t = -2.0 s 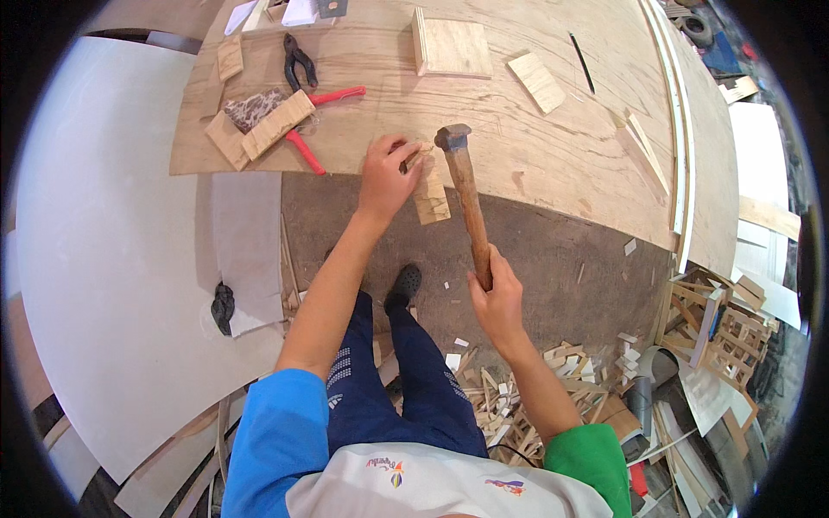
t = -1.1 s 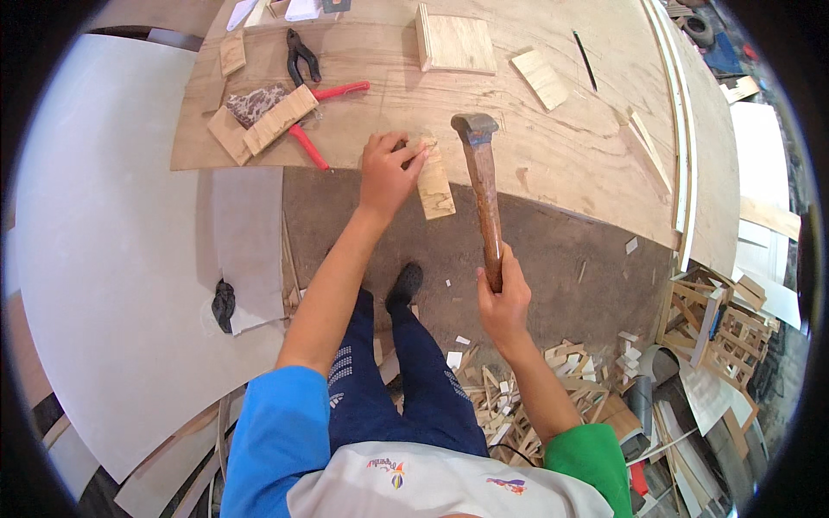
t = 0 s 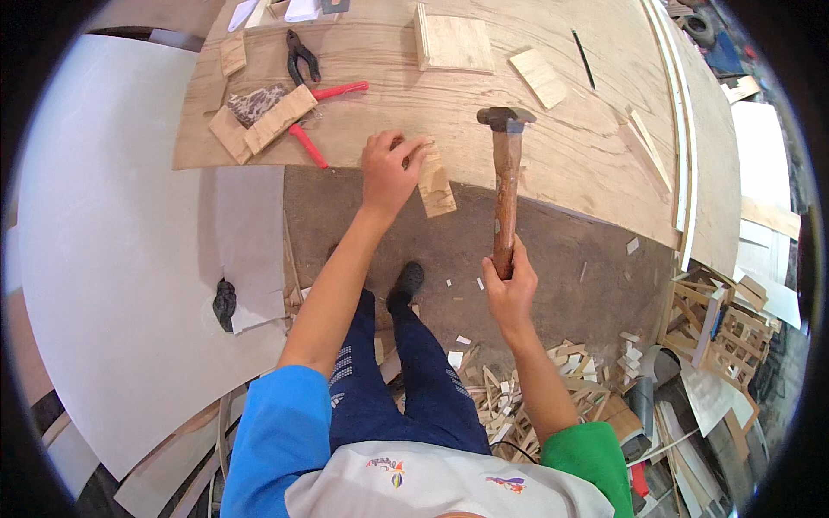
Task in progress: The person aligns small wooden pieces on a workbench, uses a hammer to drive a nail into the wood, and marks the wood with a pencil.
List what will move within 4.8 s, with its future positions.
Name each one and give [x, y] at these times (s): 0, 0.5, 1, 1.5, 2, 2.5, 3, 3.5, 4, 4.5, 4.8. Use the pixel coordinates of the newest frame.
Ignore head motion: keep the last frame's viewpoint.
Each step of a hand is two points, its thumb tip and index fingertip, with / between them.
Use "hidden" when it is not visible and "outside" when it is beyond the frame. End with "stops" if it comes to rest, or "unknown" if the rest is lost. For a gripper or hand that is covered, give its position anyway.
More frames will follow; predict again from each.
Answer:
wooden-handled hammer: [506, 188] [504, 208] [517, 230] [519, 267] [504, 262] [513, 260] [520, 266] [522, 265] [516, 257] [520, 260] [529, 263]
narrow plywood strip: [434, 180] [427, 168] [464, 183] [499, 186] [498, 184] [501, 183] [511, 196] [498, 190] stops
left hand: [428, 158]/[416, 138] [436, 170]/[415, 127] [455, 204]/[473, 167] [485, 205]/[497, 189] [490, 205]/[498, 192] [490, 197]/[501, 191] [509, 198]/[524, 197] [518, 190]/[528, 188] [523, 184]/[532, 182] stops
right hand: [489, 261]/[505, 234] [481, 278]/[496, 252] [489, 297]/[505, 272] [488, 323]/[514, 305] [475, 320]/[503, 302] [474, 316]/[503, 300] [473, 313]/[502, 300] [474, 311]/[503, 300] [473, 307]/[504, 293] [481, 313]/[512, 300] [483, 312]/[514, 300]

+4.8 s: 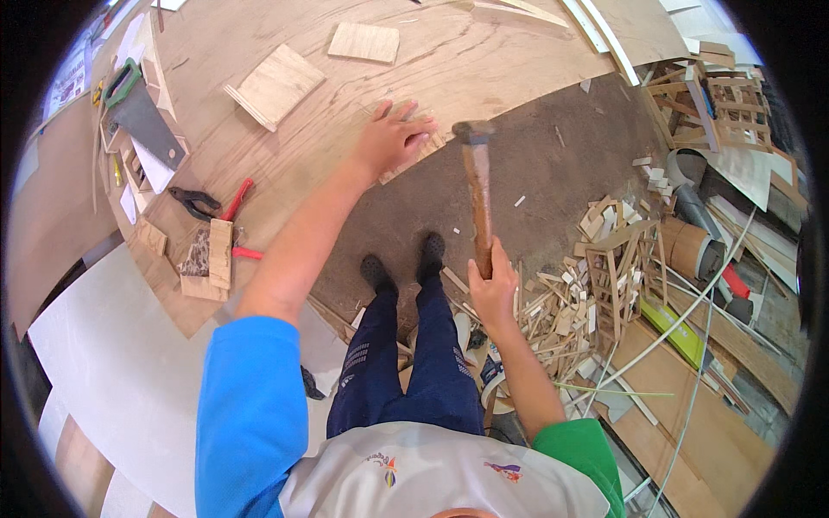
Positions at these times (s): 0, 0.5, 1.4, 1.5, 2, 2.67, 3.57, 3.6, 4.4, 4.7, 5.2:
wooden-handled hammer: [479, 196] [464, 200] [425, 231] [429, 232] [433, 227] [430, 228] [439, 227] [441, 220] [469, 187] [472, 110] [343, 22]
narrow plywood strip: [414, 154] [409, 155] [412, 149] [413, 149] [410, 147] [413, 151] [414, 153] [412, 148] [420, 151] [425, 159] [284, 87]
left hand: [424, 136]/[433, 127] [423, 134]/[432, 122] [390, 164]/[408, 154] [390, 162]/[408, 154] [387, 160]/[404, 154] [392, 160]/[409, 154] [392, 157]/[406, 151] [392, 157]/[406, 152] [407, 173]/[412, 154] [416, 187]/[413, 157] [292, 105]/[283, 97]
right hand: [472, 262]/[489, 234] [465, 263]/[480, 234] [441, 290]/[449, 261] [443, 290]/[451, 262] [450, 289]/[457, 260] [448, 287]/[456, 257] [455, 280]/[460, 252] [457, 279]/[462, 251] [469, 256]/[479, 223] [468, 192]/[474, 160] [359, 54]/[357, 49]

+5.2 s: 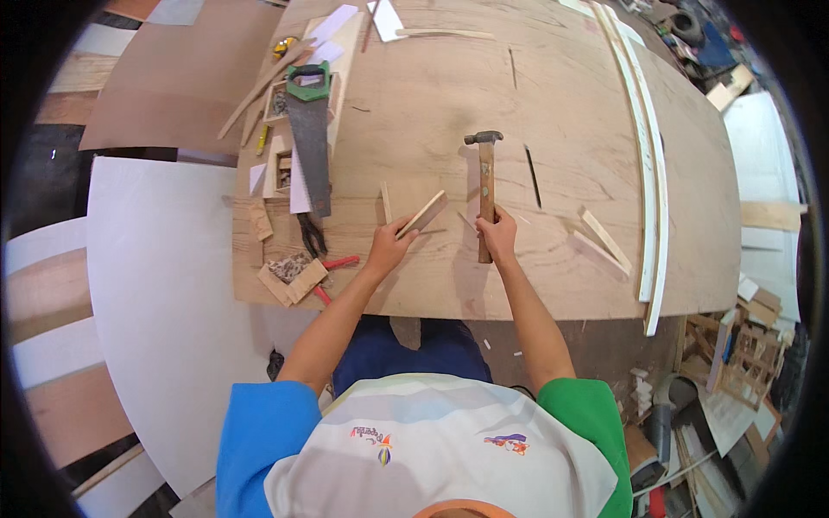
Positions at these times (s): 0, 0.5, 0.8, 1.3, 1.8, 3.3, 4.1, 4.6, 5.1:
wooden-handled hammer: [487, 190] [475, 166] stops
narrow plywood strip: [421, 214] [415, 182] [429, 169] [407, 156] [410, 171] [408, 190] stops
left hand: [418, 233]/[416, 218] [410, 199]/[409, 186] [411, 182]/[417, 166] [404, 164]/[406, 153] [394, 178]/[386, 170] [400, 214]/[380, 193] stops
right hand: [480, 221]/[482, 213] [456, 188]/[462, 169] [452, 167]/[442, 154] [416, 156]/[402, 146] [425, 175]/[422, 166] [426, 191]/[410, 182] [439, 188]/[430, 178] stops

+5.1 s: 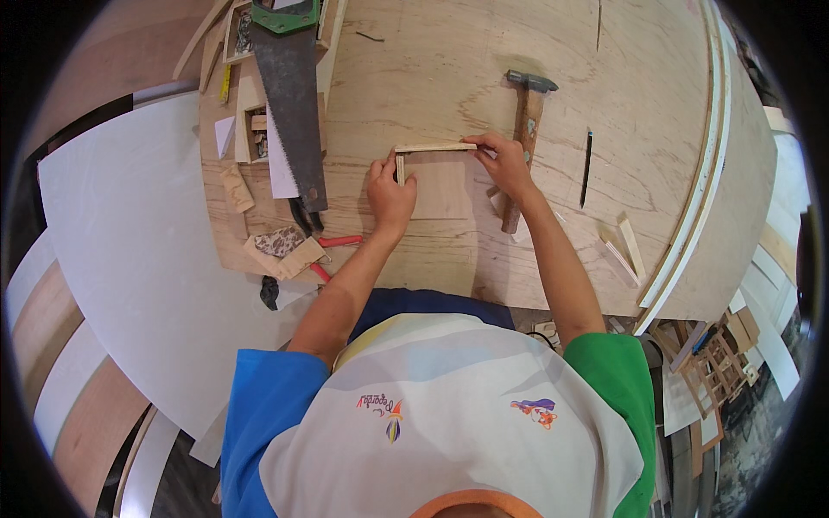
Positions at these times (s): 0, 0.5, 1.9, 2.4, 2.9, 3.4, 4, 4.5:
right hand: [474, 154]/[467, 140] [473, 155]/[468, 143] [465, 163]/[448, 148] [453, 160]/[438, 145] [439, 155]/[414, 148] [440, 156]/[411, 147] [475, 161]/[454, 147] [476, 160]/[462, 148]

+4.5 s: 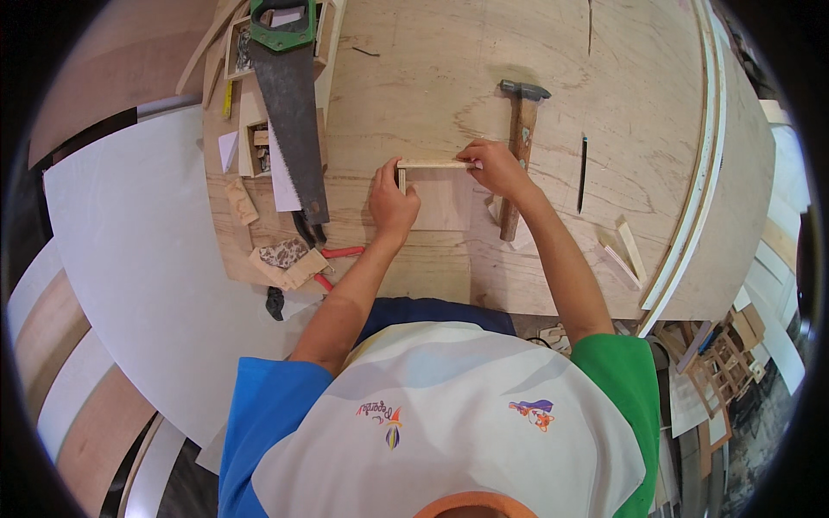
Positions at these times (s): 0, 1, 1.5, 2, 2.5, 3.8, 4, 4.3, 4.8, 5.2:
wooden-handled hammer: [518, 158] [518, 158] [518, 158] [518, 158] [518, 158] [463, 273] [462, 276] [455, 269] [453, 265] [493, 258]
narrow plywood strip: [435, 164] [438, 161] [448, 165] [433, 197] [446, 200] [458, 188] [454, 185] [454, 188] [455, 187] [448, 209]
square plywood panel with attached side wall: [435, 199] [436, 197] [443, 198] [432, 214] [445, 217] [430, 204] [427, 201] [425, 203] [422, 203] [445, 223]
left hand: [410, 187]/[398, 159] [409, 184]/[393, 158] [416, 187]/[403, 161] [407, 210]/[395, 178] [401, 195]/[403, 185] [402, 183]/[404, 172] [403, 180]/[403, 170] [402, 182]/[402, 171] [400, 181]/[399, 171] [421, 196]/[408, 177]
right hand: [474, 170]/[459, 158] [469, 173]/[463, 158] [482, 181]/[474, 163] [482, 203]/[469, 192] [494, 213]/[497, 194] [470, 296]/[481, 264] [466, 299]/[477, 270] [463, 293]/[472, 265] [461, 288]/[469, 259] [485, 283]/[503, 250]

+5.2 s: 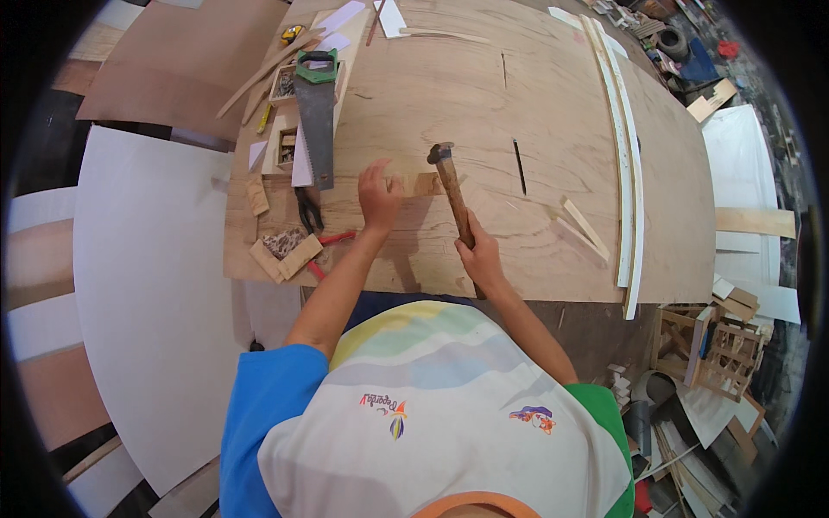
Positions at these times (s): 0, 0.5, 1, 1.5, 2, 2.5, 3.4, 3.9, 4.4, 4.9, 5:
wooden-handled hammer: [459, 210] [471, 205] [473, 209] [475, 211] [474, 211] [473, 212] [476, 209] [475, 207] [489, 194] [481, 203] [480, 202]
narrow plywood strip: [420, 185] [428, 183] [430, 188] [432, 185] [432, 182] [432, 181] [432, 185] [432, 183] [427, 182] [404, 193] [402, 194]
square plywood panel with attached side wall: [418, 197] [431, 195] [433, 200] hidden hidden hidden hidden hidden [429, 195] [415, 219] [413, 220]
left hand: [399, 175]/[389, 162] [438, 195]/[429, 166] [442, 197]/[431, 171] [443, 198]/[432, 174] [441, 197]/[431, 172] [443, 196]/[432, 172] [440, 196]/[426, 174] [439, 197]/[423, 174] [434, 195]/[431, 163] [399, 182]/[396, 173] [394, 182]/[389, 172]
right hand: [458, 243]/[466, 210] [464, 233]/[476, 202] [468, 238]/[479, 205] [475, 249]/[486, 213] [475, 252]/[484, 214] [473, 254]/[483, 216] [474, 251]/[487, 213] [472, 250]/[483, 212] [479, 214]/[487, 195] stops

